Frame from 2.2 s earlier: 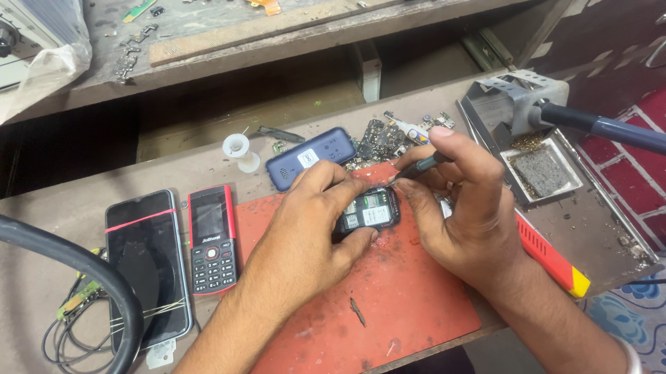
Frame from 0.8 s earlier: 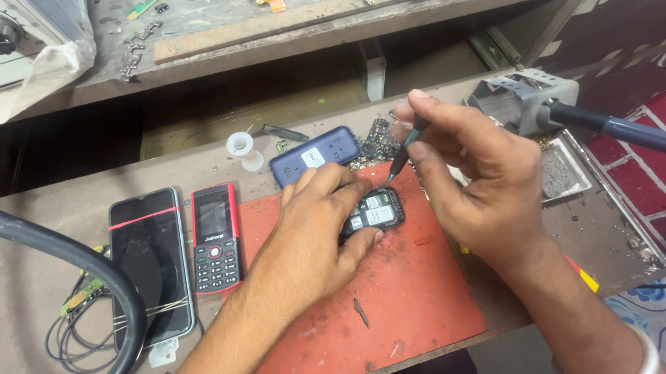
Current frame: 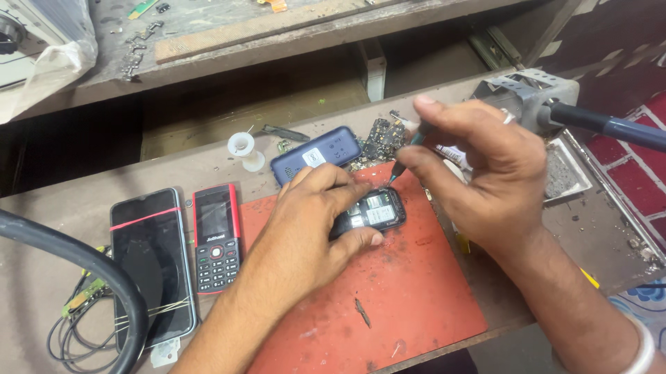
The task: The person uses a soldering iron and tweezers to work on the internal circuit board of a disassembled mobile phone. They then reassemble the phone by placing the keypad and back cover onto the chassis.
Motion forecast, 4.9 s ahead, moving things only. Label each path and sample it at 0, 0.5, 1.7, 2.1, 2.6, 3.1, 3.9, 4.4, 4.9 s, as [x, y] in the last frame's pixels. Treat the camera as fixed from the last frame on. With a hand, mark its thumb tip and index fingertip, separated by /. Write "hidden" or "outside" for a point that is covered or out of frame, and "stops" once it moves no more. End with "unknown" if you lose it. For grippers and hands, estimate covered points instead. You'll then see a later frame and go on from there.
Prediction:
left hand: [381, 245]/[374, 185] [339, 252]/[342, 193] [343, 254]/[345, 197] stops
right hand: [408, 151]/[417, 99] [419, 160]/[417, 112] [409, 161]/[411, 116] [415, 168]/[419, 122] [404, 158]/[413, 115] [398, 163]/[403, 113] [404, 163]/[411, 114] [414, 165]/[417, 113] [405, 166]/[414, 108]

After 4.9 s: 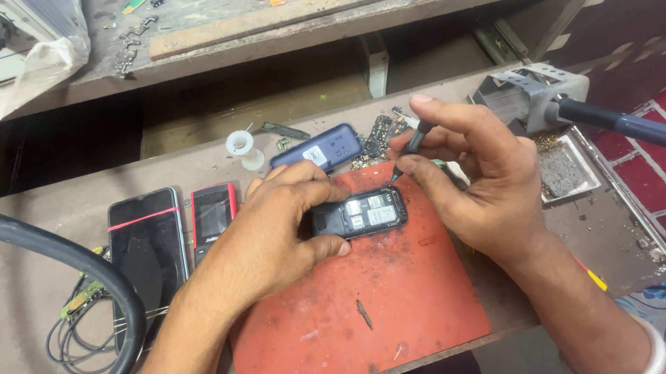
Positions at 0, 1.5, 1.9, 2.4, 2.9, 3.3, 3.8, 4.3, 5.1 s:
black and teal precision screwdriver: [412, 146] [443, 130] [458, 122] [458, 128] [452, 131] [456, 135] [440, 132] [451, 121] [452, 119]
left hand: [346, 256]/[347, 195] [326, 138]/[311, 140] [349, 168]/[355, 157] [372, 184]/[367, 173] [375, 183]/[370, 177] [378, 183]/[372, 179] [349, 209]/[352, 175] [356, 211]/[368, 199] [362, 193]/[355, 193]
right hand: [406, 163]/[414, 103] [435, 142]/[483, 75] [456, 127]/[492, 94] [430, 146]/[511, 57] [427, 155]/[487, 70] [423, 164]/[494, 83] [419, 167]/[501, 64] [425, 150]/[507, 63] [428, 145]/[505, 62]

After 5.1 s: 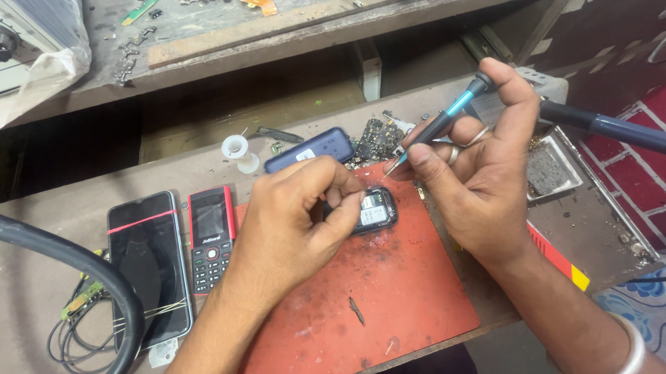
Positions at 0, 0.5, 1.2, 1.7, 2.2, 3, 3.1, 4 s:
black and teal precision screwdriver: [439, 124] [442, 128] [443, 134] [439, 132] [408, 154] [376, 191] [374, 194] [364, 221]
left hand: [354, 196]/[348, 196] [364, 190]/[343, 185] [371, 183]/[339, 173] [381, 194]/[347, 153] [344, 221]/[343, 183] [331, 230]/[341, 198] stops
right hand: [417, 148]/[487, 70] [424, 156]/[490, 83] [414, 159]/[493, 80] [411, 152]/[486, 69] [390, 185]/[439, 98] [376, 222]/[388, 151] [373, 227]/[382, 157] [366, 239]/[374, 197]

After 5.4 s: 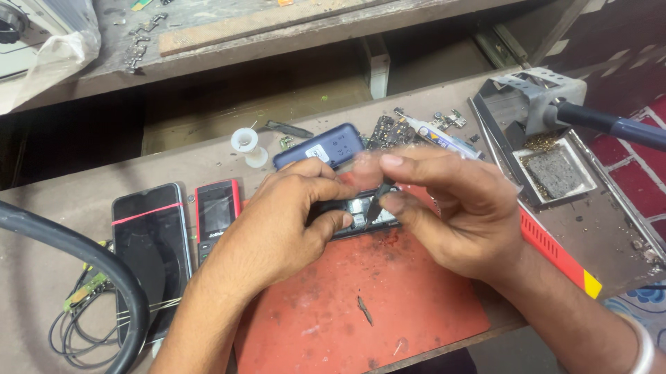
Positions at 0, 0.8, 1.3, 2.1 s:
right hand: [394, 207]/[393, 172] [394, 207]/[396, 173] [388, 211]/[392, 181] [378, 212]/[386, 163]

